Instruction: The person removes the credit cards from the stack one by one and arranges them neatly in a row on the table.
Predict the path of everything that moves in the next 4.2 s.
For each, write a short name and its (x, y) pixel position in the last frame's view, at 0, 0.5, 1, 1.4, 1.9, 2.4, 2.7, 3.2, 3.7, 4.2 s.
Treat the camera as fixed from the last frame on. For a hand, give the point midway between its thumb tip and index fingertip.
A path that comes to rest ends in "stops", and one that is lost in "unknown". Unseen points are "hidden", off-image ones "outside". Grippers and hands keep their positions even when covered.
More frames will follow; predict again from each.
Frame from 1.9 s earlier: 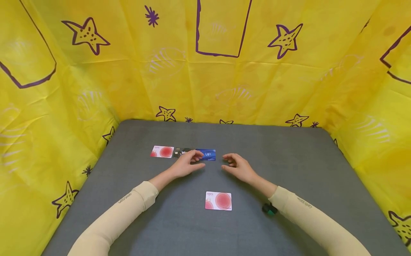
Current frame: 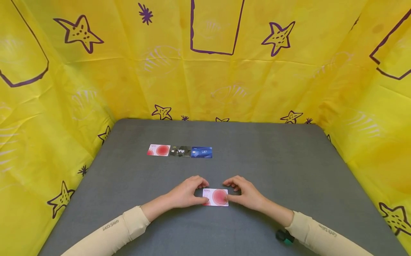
white card with red circles: (216, 197) (215, 197) (215, 197) (215, 198) (215, 197) (215, 196) (216, 194) (219, 186) (222, 174) (225, 163)
left hand: (206, 195) (205, 199) (205, 201) (205, 200) (206, 200) (206, 198) (207, 196) (209, 188) (213, 176) (216, 164)
right hand: (222, 193) (221, 199) (221, 201) (221, 201) (221, 201) (221, 200) (222, 198) (225, 190) (228, 178) (230, 166)

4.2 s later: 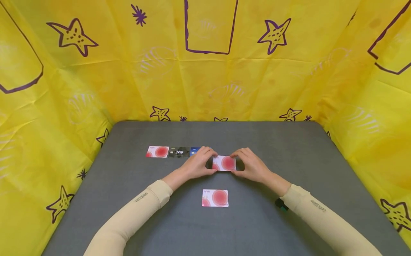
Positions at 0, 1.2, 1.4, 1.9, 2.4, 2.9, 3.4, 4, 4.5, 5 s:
white card with red circles: (224, 164) (223, 153) stops
left hand: (214, 164) (214, 155) (214, 154) (214, 154) (213, 154) (213, 155) (213, 154) (211, 162) (209, 173) (207, 185)
right hand: (229, 166) (227, 155) (227, 154) (227, 154) (227, 155) (227, 155) (228, 156) (224, 165) (222, 173) (222, 182)

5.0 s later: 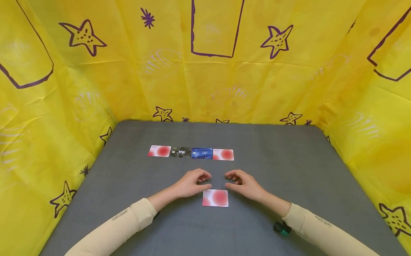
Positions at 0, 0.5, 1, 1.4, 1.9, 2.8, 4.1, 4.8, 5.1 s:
white card with red circles: (215, 198) (215, 198) (216, 197) (216, 198) (216, 198) (216, 198) (216, 193) (223, 182) (226, 178)
left hand: (208, 184) (207, 192) (207, 196) (206, 200) (206, 200) (206, 200) (207, 196) (214, 183) (217, 178)
right hand: (224, 182) (223, 191) (221, 197) (220, 201) (220, 201) (220, 201) (221, 197) (228, 185) (231, 180)

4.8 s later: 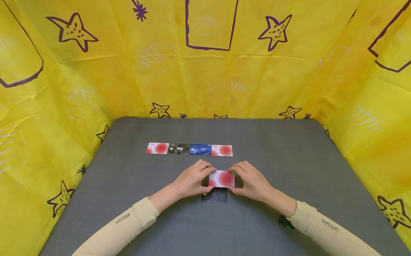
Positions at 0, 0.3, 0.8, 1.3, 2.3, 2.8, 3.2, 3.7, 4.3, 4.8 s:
white card with red circles: (222, 178) (225, 174) (232, 165) (238, 159) (245, 151) stops
left hand: (212, 180) (215, 175) (223, 166) (230, 160) (236, 152) (236, 152) (236, 153) (235, 153) (233, 154) (228, 156)
right hand: (226, 182) (229, 176) (236, 168) (242, 161) (249, 153) (248, 154) (248, 154) (248, 154) (246, 156) (238, 161)

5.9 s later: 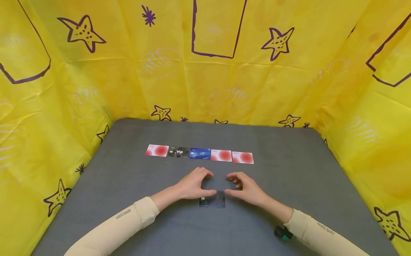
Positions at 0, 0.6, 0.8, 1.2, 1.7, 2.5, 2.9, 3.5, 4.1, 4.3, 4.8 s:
dark gray VIP card: (213, 199) (213, 199) (213, 198) (213, 199) (213, 199) (213, 199) (213, 199) (213, 199) (213, 199) (214, 198) (219, 192)
left hand: (212, 186) (204, 197) (203, 198) (202, 199) (201, 201) (201, 201) (202, 201) (203, 201) (203, 201) (204, 200) (208, 192)
right hand: (224, 186) (220, 195) (219, 197) (219, 201) (218, 202) (219, 202) (219, 202) (219, 203) (219, 202) (219, 201) (224, 193)

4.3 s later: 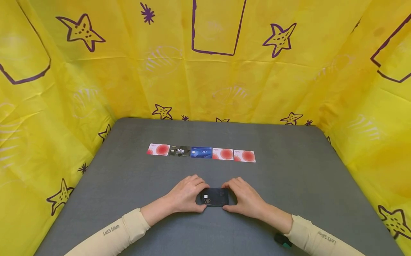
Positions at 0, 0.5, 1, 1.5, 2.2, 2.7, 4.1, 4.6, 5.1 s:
dark gray VIP card: (216, 197) (220, 190) (229, 180) (242, 169) (258, 160) (267, 157) (267, 164) stops
left hand: (205, 199) (210, 191) (218, 180) (233, 169) (250, 159) (258, 157) (256, 165) stops
right hand: (220, 200) (225, 192) (234, 182) (248, 171) (263, 161) (272, 159) (273, 165) stops

